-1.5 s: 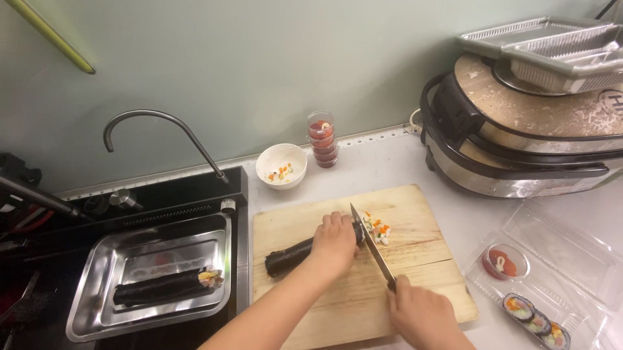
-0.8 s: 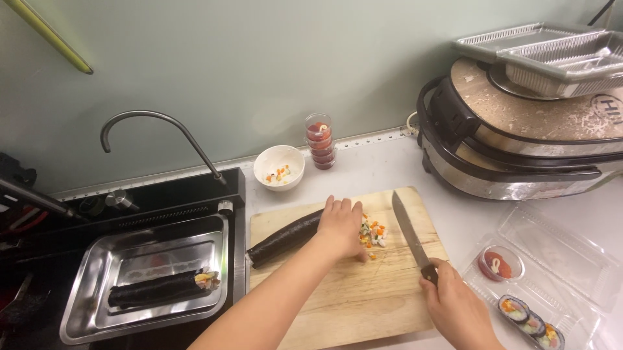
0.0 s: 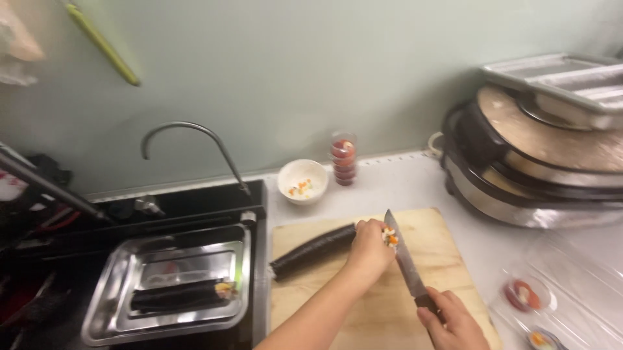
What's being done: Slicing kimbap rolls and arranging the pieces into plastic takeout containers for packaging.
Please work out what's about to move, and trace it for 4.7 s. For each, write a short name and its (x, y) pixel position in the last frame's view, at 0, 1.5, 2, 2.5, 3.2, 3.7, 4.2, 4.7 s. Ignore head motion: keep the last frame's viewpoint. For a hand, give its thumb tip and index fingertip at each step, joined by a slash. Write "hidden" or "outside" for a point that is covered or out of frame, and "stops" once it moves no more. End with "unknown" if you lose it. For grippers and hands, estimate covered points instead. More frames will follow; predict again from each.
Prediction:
kitchen knife with dark handle: (409, 269) (337, 197) (340, 193) (337, 189) (356, 196) (365, 202) (381, 209) (406, 241)
clump of rice and vegetable scraps: (389, 237) (299, 186) stops
left hand: (386, 250)/(383, 228) (281, 183)/(286, 167) (268, 193)/(279, 165) (271, 191)/(272, 164) (284, 216)/(282, 207) (288, 214)/(284, 204) (287, 177)/(291, 166) (301, 182)/(305, 167)
right hand: (423, 313)/(424, 291) (352, 211)/(353, 205) (374, 212)/(359, 199) (372, 214)/(360, 198) (377, 225)/(370, 210) (393, 239)/(386, 221) (405, 248)/(398, 228) (423, 276)/(422, 255)

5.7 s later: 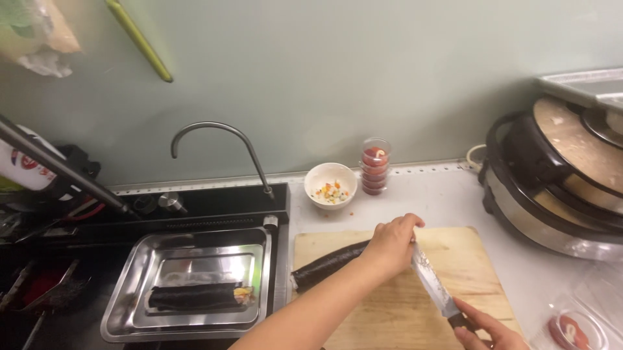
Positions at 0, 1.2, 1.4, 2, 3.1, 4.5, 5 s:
kitchen knife with dark handle: (434, 288) (374, 204) (380, 208) (443, 258) (460, 278) (439, 252) (437, 252)
seaweed-wrapped kimbap roll: (340, 261) (340, 261) (340, 261) (340, 261) (385, 266) stops
left hand: (405, 242)/(419, 225) (332, 189)/(338, 163) (334, 187)/(334, 166) (372, 229)/(363, 225) (431, 274)/(422, 248) (424, 271)/(416, 250) (425, 271)/(417, 250)
right hand: (457, 334)/(456, 304) (392, 233)/(390, 212) (398, 238)/(396, 217) (459, 303)/(458, 281) (472, 329)/(478, 330) (446, 293)/(452, 307) (446, 295)/(452, 307)

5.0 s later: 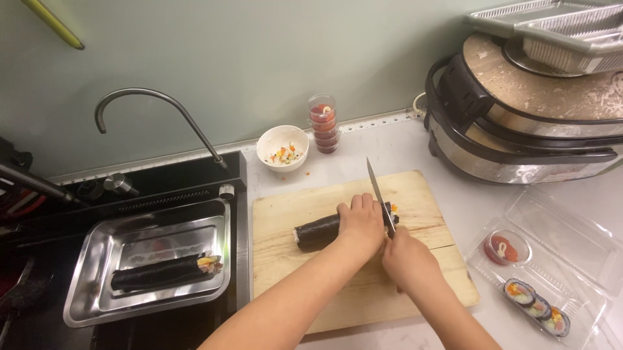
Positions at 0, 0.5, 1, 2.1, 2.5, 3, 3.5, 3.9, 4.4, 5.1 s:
kitchen knife with dark handle: (383, 206) (382, 215) (387, 223) (390, 227) (381, 217) (379, 217) (377, 215) (380, 225) (384, 243) (380, 231)
seaweed-wrapped kimbap roll: (333, 227) (332, 228) (333, 228) (329, 224) (327, 222) (325, 224) (327, 225) (328, 225) (327, 227) (317, 227)
left hand: (376, 226)/(367, 208) (377, 223)/(367, 210) (373, 223)/(367, 210) (371, 228)/(360, 209) (365, 221)/(360, 208) (366, 225)/(360, 210) (368, 223)/(360, 210) (367, 225)/(360, 212) (364, 228)/(359, 210) (370, 235)/(349, 198)
right hand: (392, 244)/(399, 254) (389, 250)/(402, 258) (394, 261)/(409, 269) (399, 272)/(413, 277) (386, 255)/(400, 259) (384, 255)/(398, 263) (383, 253)/(396, 261) (385, 263)/(400, 273) (393, 282)/(408, 290) (391, 278)/(406, 282)

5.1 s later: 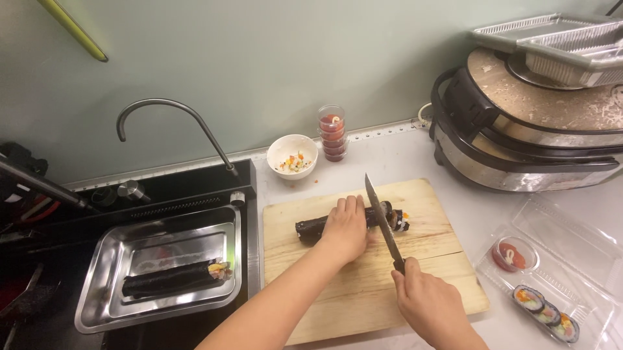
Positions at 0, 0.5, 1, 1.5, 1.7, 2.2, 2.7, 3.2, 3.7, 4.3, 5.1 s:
kitchen knife with dark handle: (386, 229) (376, 210) (371, 206) (369, 206) (379, 234) (385, 255) (387, 221) (369, 229) (357, 209) (361, 225) (353, 213)
left hand: (376, 235)/(356, 199) (368, 227)/(357, 209) (362, 223)/(356, 208) (362, 222)/(355, 208) (361, 224)/(354, 210) (360, 221)/(354, 209) (364, 240)/(352, 215) (351, 227)/(341, 211) stops
right hand: (397, 274)/(411, 278) (383, 247)/(396, 254) (379, 241)/(390, 249) (377, 242)/(390, 248) (385, 269)/(399, 274) (395, 293)/(411, 298) (397, 260)/(405, 276) (382, 269)/(398, 273) (366, 243)/(379, 251) (369, 257)/(383, 267) (364, 250)/(377, 260)

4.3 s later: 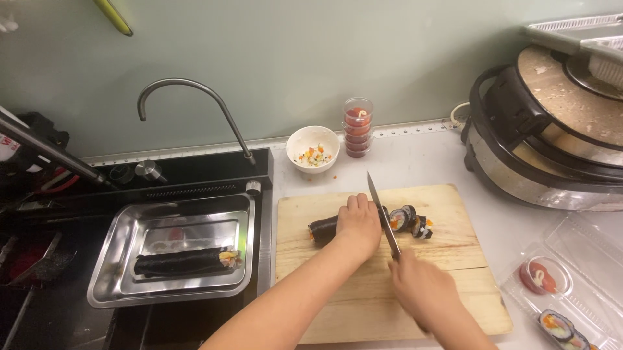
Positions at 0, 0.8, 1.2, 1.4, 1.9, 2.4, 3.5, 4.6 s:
kitchen knife with dark handle: (386, 225) (377, 211) (393, 242) (398, 229) (385, 233) (374, 214) (379, 234) (386, 227)
left hand: (370, 223)/(364, 210) (372, 226)/(363, 209) (372, 233)/(363, 213) (380, 244)/(364, 209) (368, 231)/(355, 213) (367, 230)/(355, 211) (367, 226)/(355, 208) (361, 233)/(347, 207)
right hand: (392, 258)/(406, 270) (387, 250)/(399, 262) (405, 284)/(419, 288) (408, 270)/(421, 279) (395, 277)/(410, 285) (381, 252)/(395, 261) (388, 273)/(402, 277) (396, 269)/(409, 280)

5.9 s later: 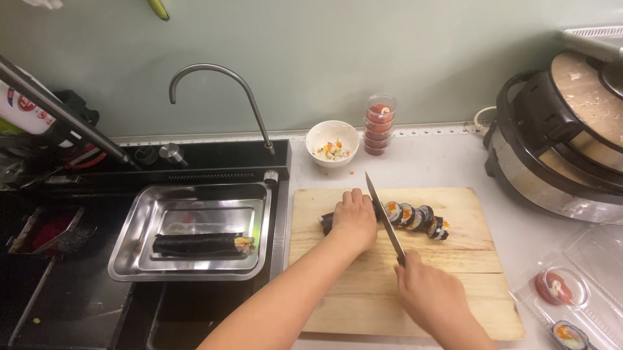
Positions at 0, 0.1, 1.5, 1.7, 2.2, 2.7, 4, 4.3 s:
kitchen knife with dark handle: (387, 225) (390, 227) (400, 257) (392, 237) (387, 224) (387, 224) (385, 231) (369, 209)
left hand: (366, 221)/(361, 204) (366, 221)/(361, 205) (372, 227)/(362, 206) (377, 237)/(365, 216) (370, 231)/(355, 200) (368, 230)/(353, 214) (368, 225)/(355, 208) (360, 219)/(355, 208)
right hand: (398, 262)/(413, 271) (400, 267)/(414, 277) (410, 290)/(425, 300) (406, 272)/(419, 280) (400, 264)/(414, 270) (399, 263)/(412, 272) (394, 264)/(408, 274) (382, 243)/(394, 251)

